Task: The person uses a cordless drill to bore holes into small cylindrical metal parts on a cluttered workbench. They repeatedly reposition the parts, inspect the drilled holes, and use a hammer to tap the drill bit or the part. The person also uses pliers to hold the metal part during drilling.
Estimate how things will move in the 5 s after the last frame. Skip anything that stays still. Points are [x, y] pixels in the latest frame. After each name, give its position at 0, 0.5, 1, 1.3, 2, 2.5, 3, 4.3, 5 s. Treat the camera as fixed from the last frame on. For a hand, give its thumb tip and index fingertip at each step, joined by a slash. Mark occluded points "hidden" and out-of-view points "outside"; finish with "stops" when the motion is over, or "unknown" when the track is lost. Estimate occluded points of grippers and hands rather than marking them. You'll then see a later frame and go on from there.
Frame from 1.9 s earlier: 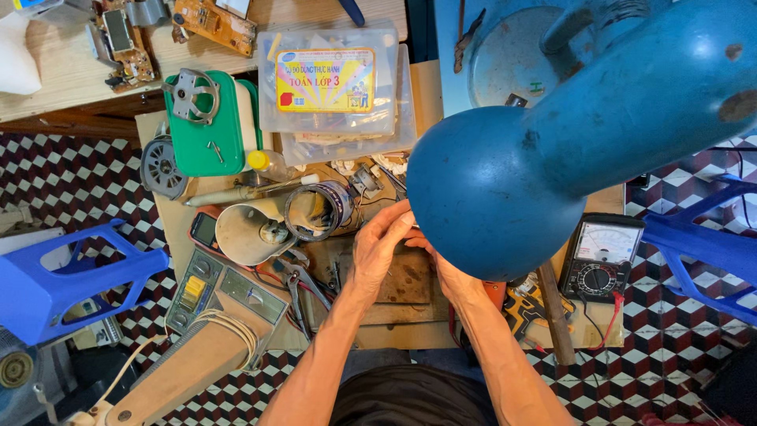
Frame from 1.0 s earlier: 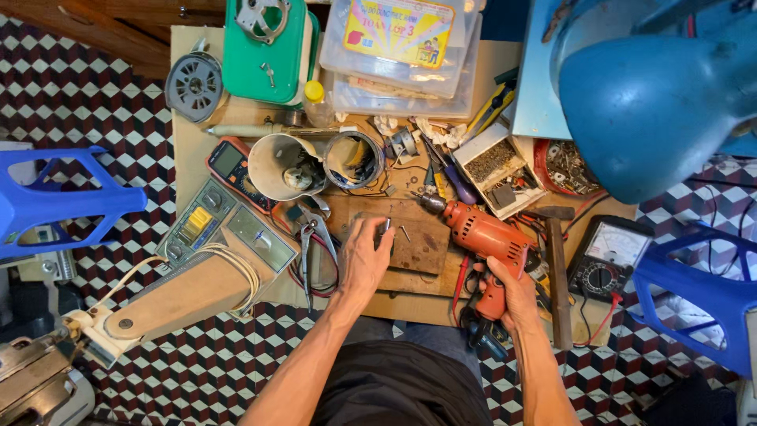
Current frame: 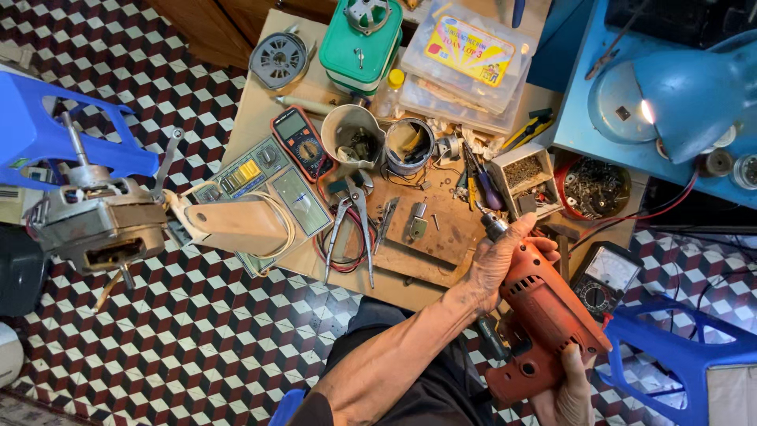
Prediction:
orange electric drill: [544, 305] [541, 322] [518, 308] [508, 293] [530, 309] [527, 316] [540, 317] [556, 338] [534, 348]
short thick metal bit: [480, 207] [463, 211] hidden hidden hidden hidden hidden hidden hidden
left hand: [527, 219]/[539, 239] [517, 227]/[524, 232] [499, 212]/[501, 228] [452, 194]/[476, 206] [389, 191]/[389, 194] [385, 180]/[384, 182] [416, 187]/[410, 183] [509, 225]/[531, 237] [483, 232]/[503, 244]
right hand: [574, 347]/[561, 309] [573, 330]/[538, 304] [548, 311]/[519, 293] [539, 304]/[513, 289] [561, 329]/[536, 312] [558, 343]/[529, 323] [570, 343]/[538, 319] [589, 356]/[548, 319] [571, 355]/[534, 326]

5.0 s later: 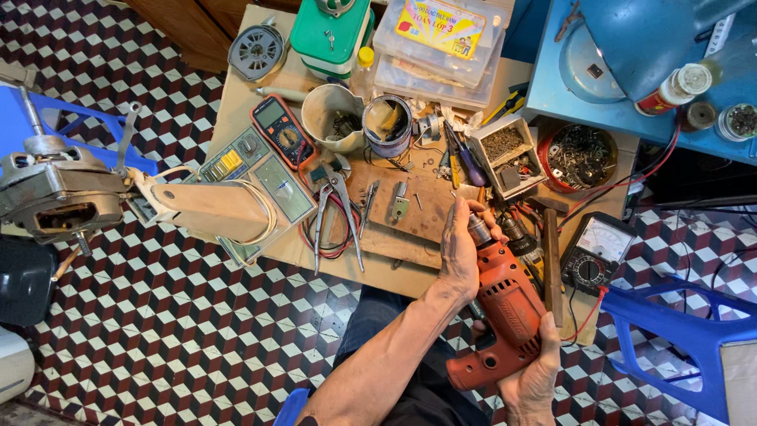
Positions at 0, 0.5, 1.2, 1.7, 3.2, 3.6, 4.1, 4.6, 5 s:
orange electric drill: [507, 302] [498, 303] [499, 309] [494, 307] [564, 268] [546, 278] [534, 257] [540, 250] [546, 234]
small metal bracket with cylindrical sleeve: [397, 204] [397, 204] [397, 204] [397, 204] [401, 202] [417, 206] [426, 208] stops
thin drill bit: hidden hidden [446, 205] [450, 200] [498, 174] [489, 191] [469, 190] [473, 187] [476, 178]
left hand: [458, 198]/[479, 211] [442, 199]/[466, 213] [483, 210]/[486, 225] [500, 219]/[499, 244] [414, 209]/[387, 188] [421, 214]/[411, 196] [442, 210]/[433, 196] stops
right hand: [552, 317]/[517, 295] [541, 317]/[510, 296] [536, 323]/[508, 299] [537, 325]/[504, 298] [594, 286]/[579, 274] [570, 289]/[555, 283] [548, 264]/[549, 261] [552, 254]/[546, 250] [560, 239]/[559, 235]

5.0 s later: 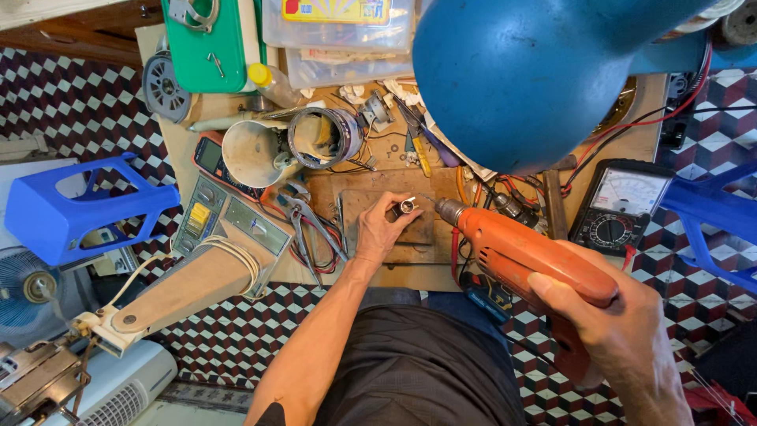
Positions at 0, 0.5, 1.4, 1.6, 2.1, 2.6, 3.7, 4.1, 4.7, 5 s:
orange electric drill: [530, 265] [516, 259] [481, 223] [478, 224] [455, 222] [476, 231] [460, 225] [463, 229] [457, 226] [451, 225]
small metal bracket with cylindrical sleeve: [402, 208] [402, 208] [401, 207] [402, 207] [411, 213] [417, 217] stops
left hand: [417, 212]/[405, 198] [416, 211]/[406, 196] [413, 211]/[407, 194] [412, 212]/[407, 196] [422, 221]/[420, 201] [432, 224]/[429, 206] stops
right hand: [544, 283]/[553, 253] [527, 283]/[541, 243] [462, 231]/[481, 217] [460, 229]/[480, 212] [454, 239]/[471, 218] [477, 242]/[496, 222] [456, 236]/[485, 218] [457, 243]/[494, 216] [452, 244]/[491, 217] [444, 238]/[482, 221]

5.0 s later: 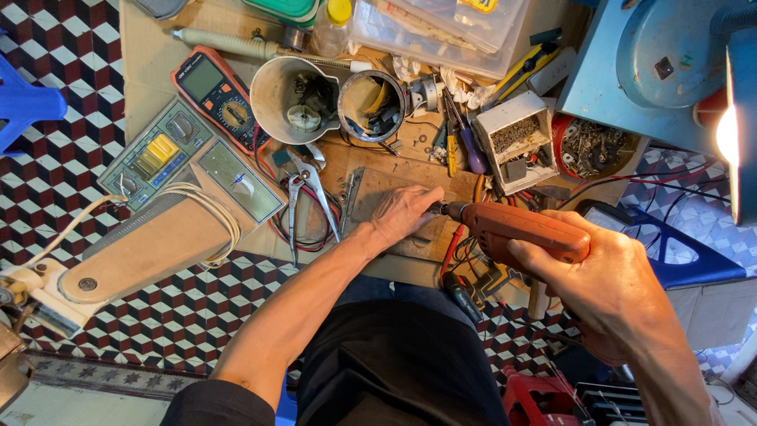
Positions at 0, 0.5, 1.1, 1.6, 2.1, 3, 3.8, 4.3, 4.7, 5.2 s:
orange electric drill: [526, 234] [530, 238] [533, 243] [533, 250] [524, 260] [586, 295] stops
small metal bracket with cylindrical sleeve: [433, 208] [434, 209] [433, 207] [435, 204] [421, 206] [502, 209] [496, 191] [491, 201] [483, 212] [370, 195]
thin drill bit: hidden hidden hidden hidden [453, 190] hidden hidden [456, 152] stops
left hand: [431, 215]/[437, 199] [432, 215]/[435, 200] [434, 216]/[437, 190] [437, 214]/[437, 197] [433, 218]/[429, 197] [504, 224]/[509, 195] [513, 216]/[525, 187] [508, 226]/[522, 193] [502, 234]/[512, 206] [383, 195]/[376, 183]
right hand: [515, 245]/[536, 232] [519, 250]/[537, 233] [530, 259]/[545, 236] [534, 272]/[548, 249] [547, 271]/[525, 252] [532, 218]/[520, 190] [510, 200]/[520, 198] [508, 210]/[526, 211] [507, 220]/[514, 220] [595, 224]/[595, 210]

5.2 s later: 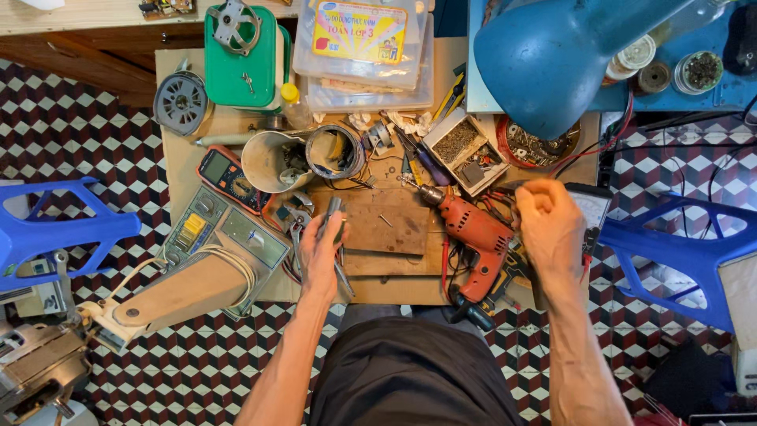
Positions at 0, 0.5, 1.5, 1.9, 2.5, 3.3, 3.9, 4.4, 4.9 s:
small metal bracket with cylindrical sleeve: [332, 220] [332, 229] [315, 177] [325, 164] [352, 150] [357, 151] stops
blue-handled screwdriver: [422, 156] [422, 156] [422, 156] [398, 144] [397, 204] [408, 171] stops
left hand: [339, 216]/[339, 212] [338, 232]/[337, 222] [310, 173]/[326, 172] [341, 172]/[321, 152] [345, 140]/[357, 138] [341, 141]/[363, 137] stops
right hand: [507, 195]/[513, 186] [426, 184]/[430, 186] [418, 166]/[423, 157] [415, 165]/[424, 156] [415, 215]/[412, 207] [399, 209]/[406, 186] stops

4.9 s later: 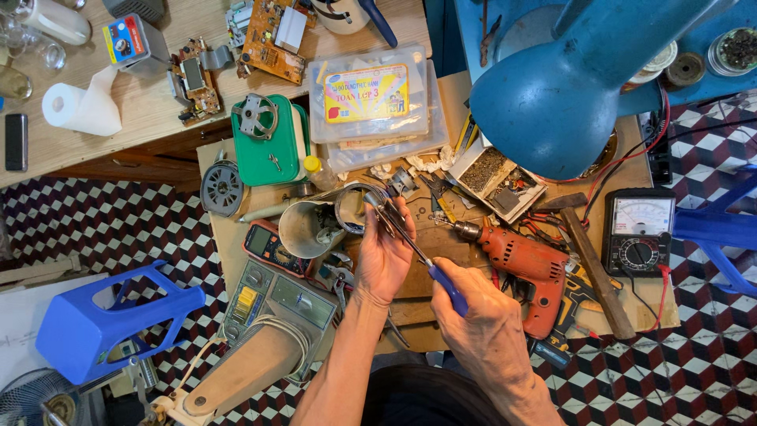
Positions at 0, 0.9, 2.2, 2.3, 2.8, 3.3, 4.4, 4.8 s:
small metal bracket with cylindrical sleeve: [384, 213] [386, 212] [384, 217] [383, 215] [389, 220] [392, 226] [374, 226] [387, 237]
blue-handled screwdriver: [429, 264] [429, 266] [424, 272] [424, 272] [426, 277] [428, 281] [474, 268] [442, 213]
left hand: [365, 210]/[388, 201] [367, 210]/[387, 201] [359, 185]/[379, 198] [356, 184]/[379, 201] [361, 181]/[381, 203] [364, 182]/[383, 206] [349, 211]/[371, 210] [360, 227]/[381, 222]
right hand: [437, 287]/[441, 258] [437, 292]/[440, 261] [426, 289]/[436, 269] [425, 290]/[435, 270] [427, 295]/[433, 279] [436, 292]/[425, 290] [475, 280]/[468, 281] [440, 225]/[443, 204]

